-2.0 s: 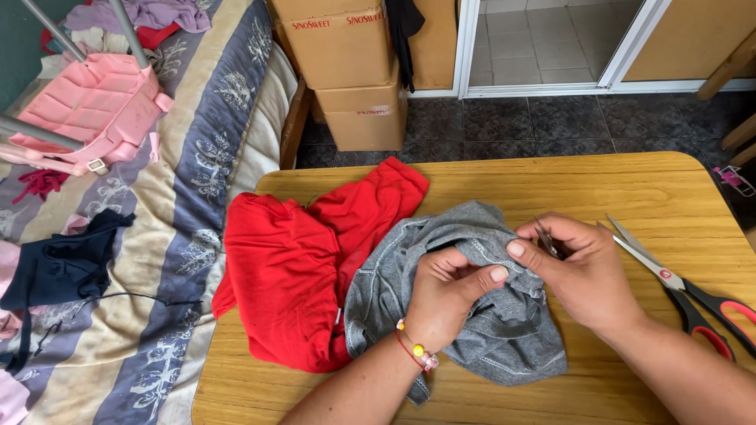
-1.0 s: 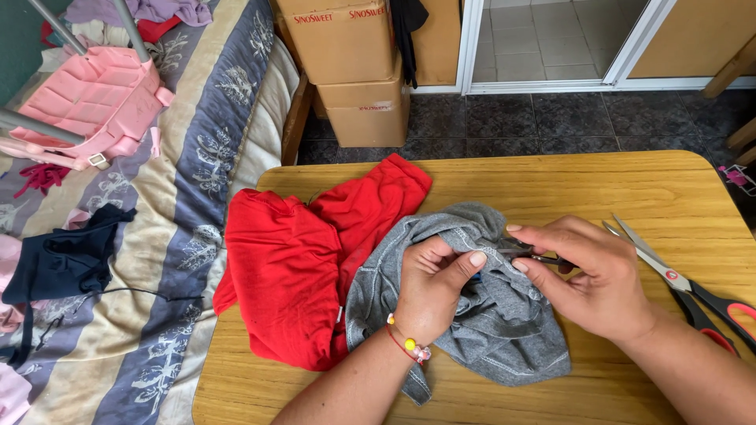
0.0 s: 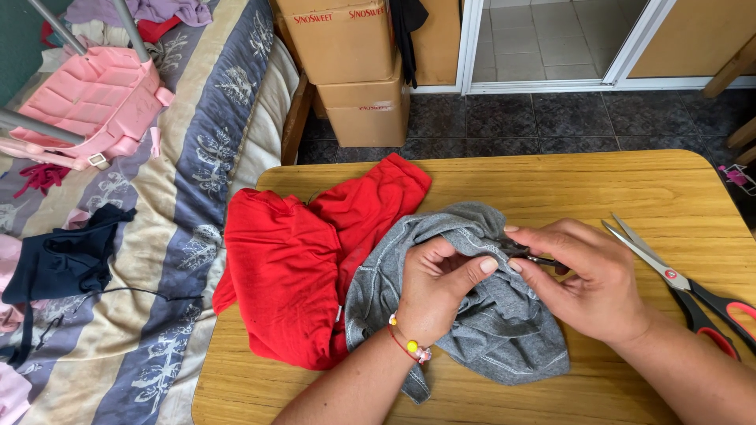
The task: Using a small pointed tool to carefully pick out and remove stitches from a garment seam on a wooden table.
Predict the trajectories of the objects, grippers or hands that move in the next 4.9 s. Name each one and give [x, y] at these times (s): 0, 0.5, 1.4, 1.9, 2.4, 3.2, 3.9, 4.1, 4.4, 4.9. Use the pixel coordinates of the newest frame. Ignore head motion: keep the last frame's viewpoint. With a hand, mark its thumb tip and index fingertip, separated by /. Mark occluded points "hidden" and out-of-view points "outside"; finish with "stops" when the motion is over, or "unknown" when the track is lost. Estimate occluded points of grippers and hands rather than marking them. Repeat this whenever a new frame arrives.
small metal thread snips: [529, 255] [527, 257] [514, 259] [519, 255] [518, 257] [520, 258] [521, 259] [522, 258] [520, 259] [513, 263]
left hand: [494, 263]/[492, 249] [492, 261]/[491, 249] [497, 263]/[494, 253] [494, 262]/[492, 251] [497, 265]/[496, 253] [498, 265]/[496, 254] [497, 264]/[495, 256] [498, 267]/[496, 258] [501, 269]/[500, 261] [505, 270]/[500, 269]

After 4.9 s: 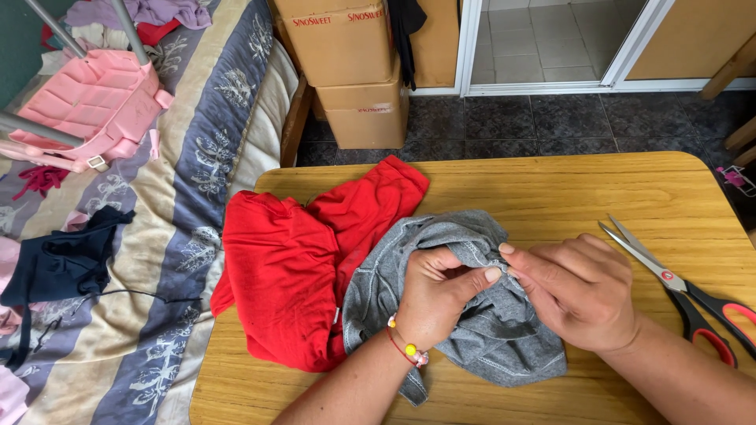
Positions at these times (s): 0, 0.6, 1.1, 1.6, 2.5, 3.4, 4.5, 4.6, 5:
gray garment with white stitching: [470, 303] [466, 301] [470, 303] [471, 304] [474, 272] [436, 254] [452, 267] stops
small metal thread snips: [510, 264] [516, 259] [515, 263] [512, 259] [633, 191] [594, 211] [562, 247] [567, 236] [556, 227]
left hand: [502, 272]/[498, 271] [496, 268]/[493, 257] [500, 270]/[501, 265] [497, 271]/[497, 260] [438, 287]/[442, 293] [516, 253]/[532, 243] [487, 247]/[451, 240] [505, 261]/[468, 241] [527, 285]/[496, 228]
right hand: [516, 266]/[507, 251] [515, 264]/[515, 245] [513, 268]/[513, 248] [518, 265]/[508, 250] [596, 203]/[606, 200] [564, 233]/[563, 220] [533, 256]/[531, 254] [531, 243]/[524, 222] [528, 243]/[531, 243]

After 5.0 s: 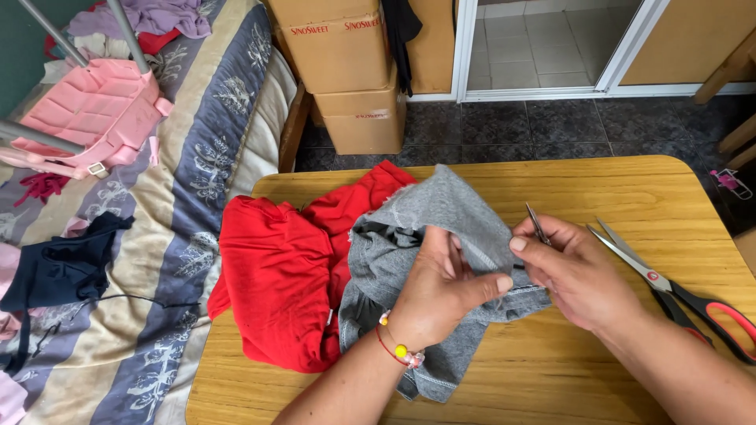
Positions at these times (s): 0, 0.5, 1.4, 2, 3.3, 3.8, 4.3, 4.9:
gray garment with white stitching: [435, 269] [429, 273] [422, 264] [419, 266] [411, 264] stops
small metal thread snips: [539, 228] [547, 224] [553, 226] [556, 230] [517, 251] stops
left hand: [510, 282]/[480, 229] [381, 182]/[361, 197] [493, 263]/[486, 243] [504, 271]/[495, 274] [476, 253]/[461, 261] [478, 253]/[461, 265] [483, 254]/[472, 266] [483, 254]/[477, 259]
right hand: [513, 243]/[516, 243] [522, 231]/[526, 246] [522, 228]/[526, 244] [524, 228]/[526, 242] [507, 260]/[505, 227] stops

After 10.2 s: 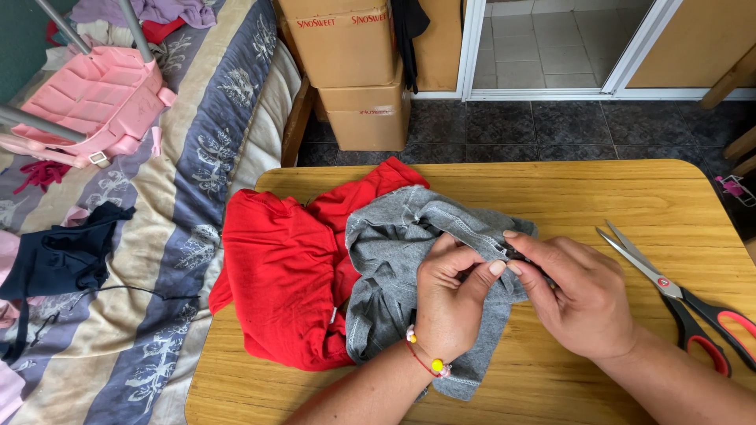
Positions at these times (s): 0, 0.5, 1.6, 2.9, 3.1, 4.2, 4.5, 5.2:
small metal thread snips: [516, 254] [526, 262] [539, 240] [538, 252] [537, 254] stops
left hand: [502, 260]/[496, 277] [506, 264]/[499, 279] [505, 262]/[493, 278] [491, 252]/[487, 253] [491, 250]/[486, 256] [494, 251]/[483, 264] stops

